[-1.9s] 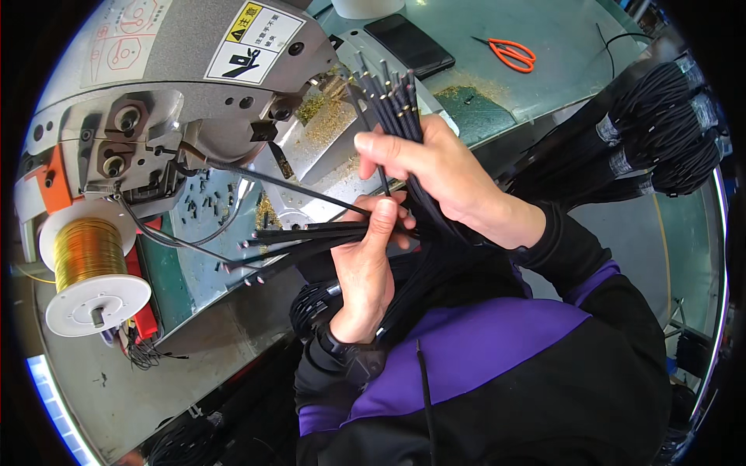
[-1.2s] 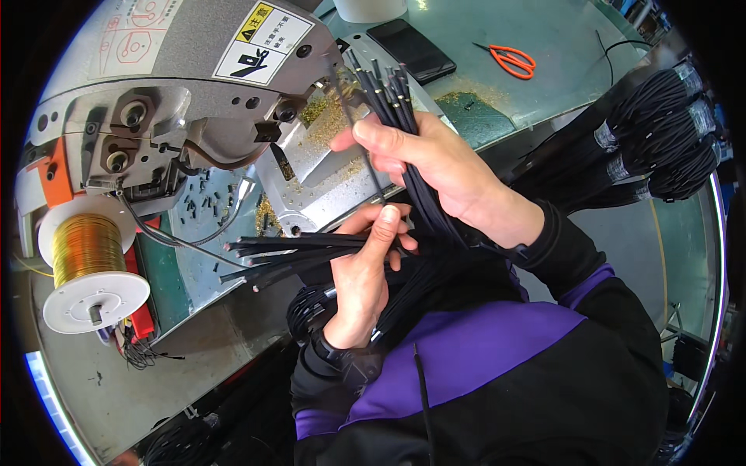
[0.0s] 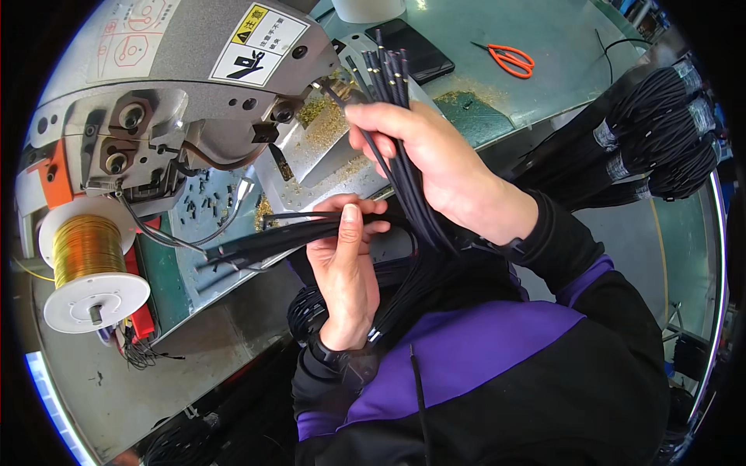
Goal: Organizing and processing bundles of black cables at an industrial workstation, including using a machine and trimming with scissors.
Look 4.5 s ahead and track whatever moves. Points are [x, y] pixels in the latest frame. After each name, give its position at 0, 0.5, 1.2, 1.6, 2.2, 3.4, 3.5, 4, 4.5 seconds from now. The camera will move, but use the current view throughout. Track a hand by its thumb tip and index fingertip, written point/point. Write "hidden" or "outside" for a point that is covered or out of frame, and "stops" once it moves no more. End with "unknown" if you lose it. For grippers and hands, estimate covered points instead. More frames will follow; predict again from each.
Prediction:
bundle of black cables: [427, 233] [430, 235] [422, 244] [420, 249] [432, 234] [424, 235] [424, 234] [426, 230] [419, 233]
left hand: [351, 207]/[361, 198] [369, 201]/[370, 195] [314, 217]/[322, 205] [332, 207]/[335, 200] [369, 206]/[379, 197] [332, 193]/[345, 180] [332, 191]/[346, 179] [349, 188]/[352, 185] [320, 203]/[336, 188]
right hand: [356, 116]/[359, 141] [356, 161]/[368, 177] [345, 98]/[346, 121] [337, 89]/[334, 108] [369, 120]/[369, 140] [334, 108]/[342, 134] [345, 113]/[355, 139] [340, 106]/[341, 129] [345, 120]/[355, 146]

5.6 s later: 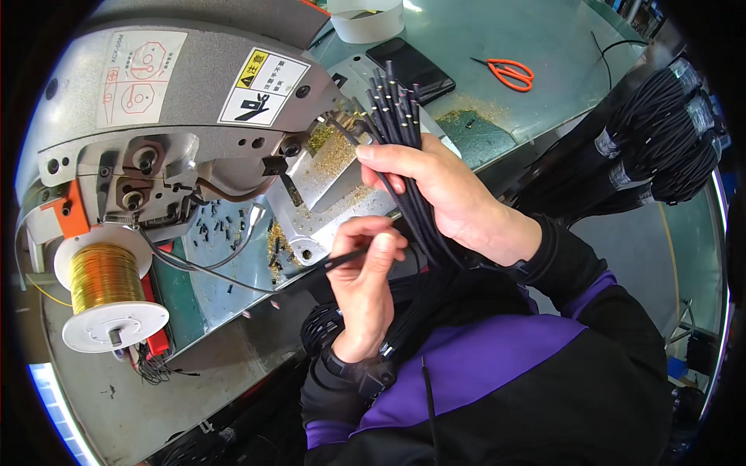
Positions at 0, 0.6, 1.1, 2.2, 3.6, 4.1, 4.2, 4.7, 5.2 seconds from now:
bundle of black cables: [434, 247] [436, 248] [428, 255] [432, 248] [435, 288] [425, 297] [445, 302] [473, 275] [645, 190]
left hand: [388, 233]/[392, 225] [388, 222]/[384, 220] [334, 223]/[345, 208] [374, 225]/[365, 209] [406, 326]/[399, 310] [418, 333]/[407, 306] [422, 349]/[413, 319] [442, 251]/[443, 236] [382, 340]/[388, 317]
right hand: [364, 149]/[364, 171] [361, 185]/[364, 189] [347, 122]/[345, 138] [362, 165]/[373, 188] [598, 176]/[581, 176] [481, 275]/[467, 290] [477, 248]/[452, 263] [527, 248]/[489, 238] unknown

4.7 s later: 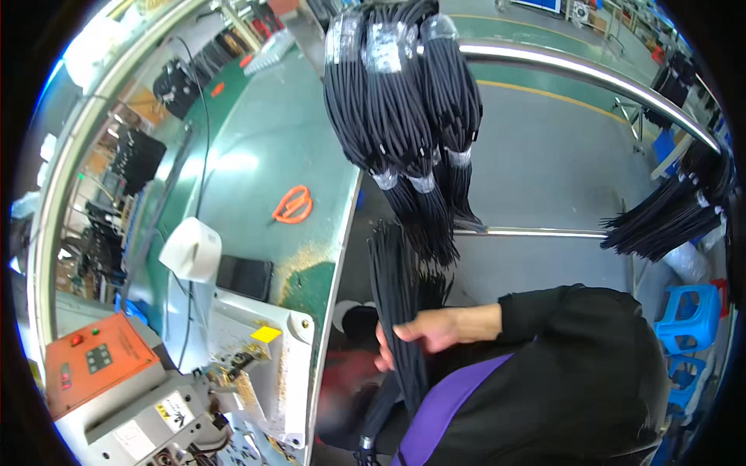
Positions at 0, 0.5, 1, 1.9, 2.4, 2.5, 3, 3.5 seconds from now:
bundle of black cables: [408, 361] [420, 187] [440, 102] [459, 104] stops
left hand: [367, 372]/[361, 360] [367, 463]/[361, 446] [416, 20]/outside [505, 382]/[509, 342] [565, 404]/[574, 378] [607, 355]/[611, 328] outside/[288, 461] unknown
right hand: [400, 328]/[377, 344] [460, 52]/[428, 106] [527, 202]/[513, 219] [417, 315]/[421, 327] [401, 330]/[407, 333] [408, 336]/[411, 336] [299, 396]/[316, 401] outside

